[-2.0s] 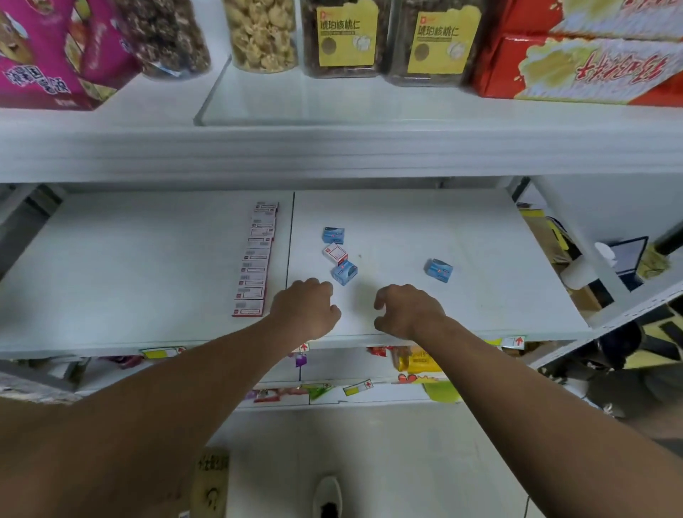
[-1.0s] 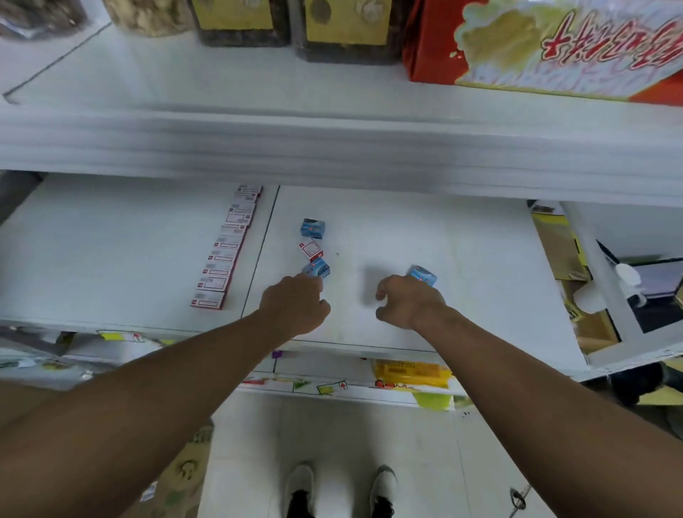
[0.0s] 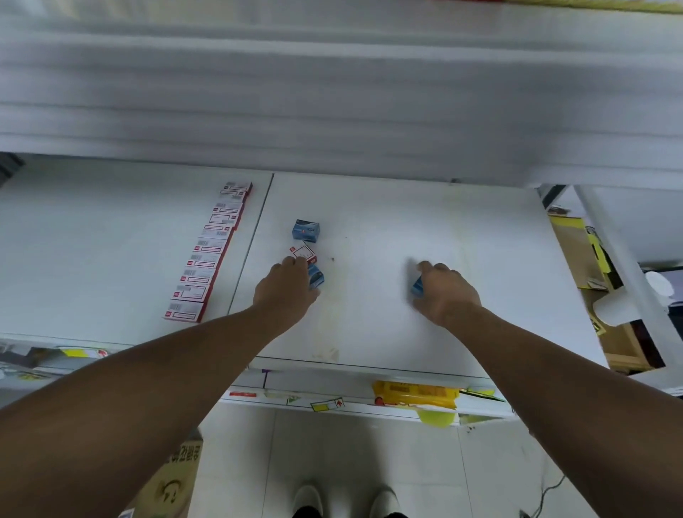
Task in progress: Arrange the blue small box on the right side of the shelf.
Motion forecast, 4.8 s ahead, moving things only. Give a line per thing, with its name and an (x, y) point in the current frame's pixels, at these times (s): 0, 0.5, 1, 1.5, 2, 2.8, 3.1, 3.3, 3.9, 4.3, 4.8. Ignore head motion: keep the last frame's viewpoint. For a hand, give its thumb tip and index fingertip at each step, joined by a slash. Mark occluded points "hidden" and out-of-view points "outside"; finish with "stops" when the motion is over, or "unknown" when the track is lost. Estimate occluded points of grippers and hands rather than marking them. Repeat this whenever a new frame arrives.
small blue box: (315, 278) (317, 272) (295, 278) (255, 300) (200, 320) (205, 316) (225, 307) (238, 291) (264, 277) (255, 270) (255, 270)
small blue box: (417, 285) (412, 284) (383, 281) (338, 299) (285, 328) (284, 319) (292, 324) (296, 320) (291, 322) (261, 309) (249, 307)
left hand: (318, 285)/(302, 265) (319, 280)/(308, 262) (295, 285)/(286, 265) (251, 312)/(245, 290) (189, 332)/(188, 312) (202, 325)/(200, 310) (224, 313)/(221, 297) (233, 297)/(235, 277) (258, 283)/(265, 265) (219, 295)/(233, 267) (199, 311)/(210, 289)
right hand: (423, 296)/(423, 272) (425, 291)/(415, 278) (397, 289)/(382, 267) (352, 309)/(335, 283) (287, 341)/(280, 312) (288, 333)/(281, 311) (292, 337)/(286, 312) (296, 333)/(291, 309) (289, 330)/(285, 308) (259, 317)/(258, 291) (249, 319)/(248, 288)

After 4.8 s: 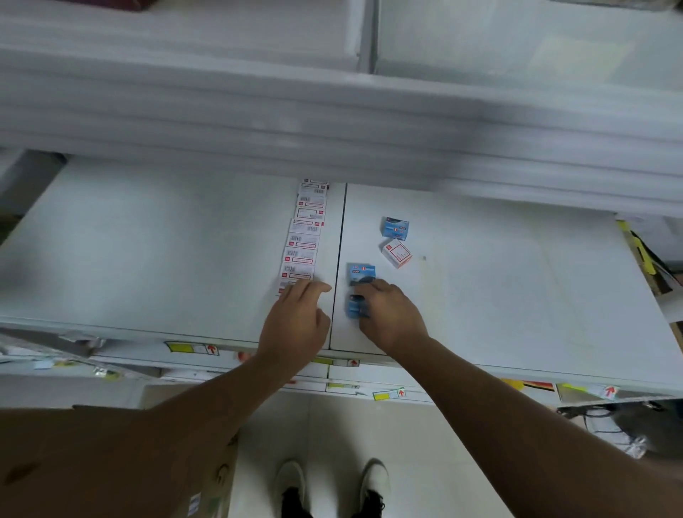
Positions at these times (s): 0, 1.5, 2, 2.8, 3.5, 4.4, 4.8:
small blue box: (355, 305) (362, 286) stops
left hand: (318, 310)/(325, 288) (339, 270)/(337, 272) (355, 308)/(353, 287) (379, 344)/(369, 310) (415, 338)/(402, 305) (400, 320)/(388, 294) (374, 305)/(367, 280)
right hand: (362, 318)/(357, 287) (393, 282)/(380, 286) (401, 318)/(398, 299) (438, 375)/(435, 337) (472, 357)/(461, 321) (449, 325)/(437, 302) (419, 293)/(417, 275)

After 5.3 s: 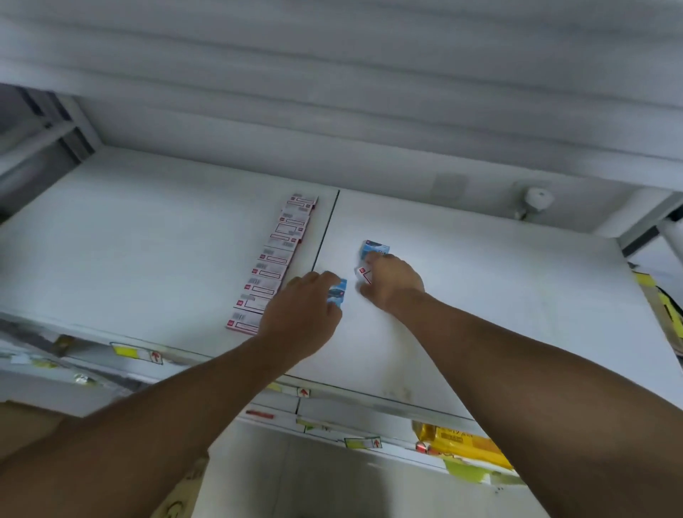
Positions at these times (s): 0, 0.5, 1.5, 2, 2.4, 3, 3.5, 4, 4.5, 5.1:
small blue box: (375, 249) (379, 254) (351, 294) (299, 348) (248, 396) (267, 379) (299, 356) (305, 335) (316, 332) (308, 327)
small white and red box: (365, 273) (404, 299) (427, 310) (391, 337) (339, 390) (353, 368) (358, 359) (351, 372) (339, 372) (306, 360)
left hand: (333, 300)/(334, 278) (365, 266)/(375, 243) (332, 311)/(354, 299) (288, 367)/(299, 329) (217, 417)/(247, 367) (255, 386)/(268, 350) (292, 366)/(299, 333) (301, 339)/(305, 316) (313, 342)/(318, 312) (261, 347)/(272, 316)
right hand: (360, 281)/(368, 268) (405, 303)/(403, 296) (440, 321)/(422, 290) (407, 354)/(382, 313) (344, 410)/(332, 362) (362, 382)/(346, 343) (369, 373)/(352, 338) (351, 383)/(348, 359) (340, 385)/(336, 356) (312, 373)/(309, 345)

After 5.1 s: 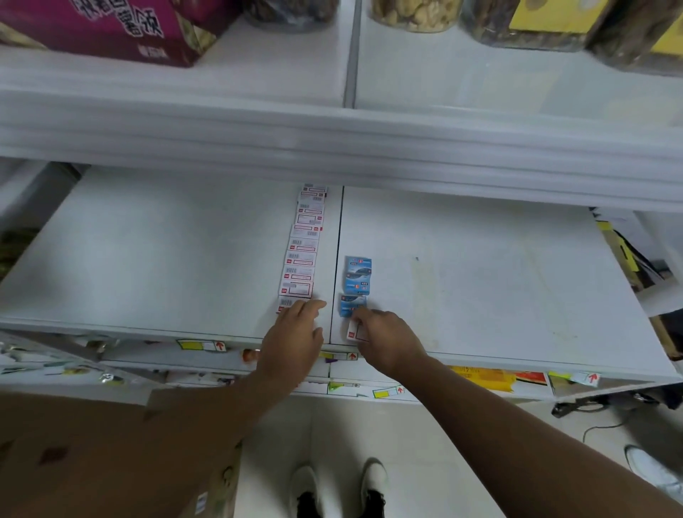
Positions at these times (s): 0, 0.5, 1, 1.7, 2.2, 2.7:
small blue box: (359, 266) (359, 266) (359, 266) (358, 265) (360, 247) (360, 232)
small blue box: (356, 285) (356, 285) (356, 285) (357, 282) (359, 264) (360, 248)
small blue box: (351, 305) (351, 305) (351, 305) (356, 298) (359, 278) (361, 261)
small white and red box: (355, 330) (347, 331) (354, 330) (355, 316) (359, 294) (361, 277)
left hand: (318, 325)/(321, 298) (319, 354)/(331, 335) (325, 320)/(321, 307) (337, 287)/(352, 287) (348, 265)/(360, 267) (347, 253)/(364, 257)
right hand: (362, 339)/(355, 318) (353, 343)/(349, 315) (387, 326)/(383, 317) (384, 296)/(371, 291) (382, 271)/(367, 268) (385, 251)/(364, 252)

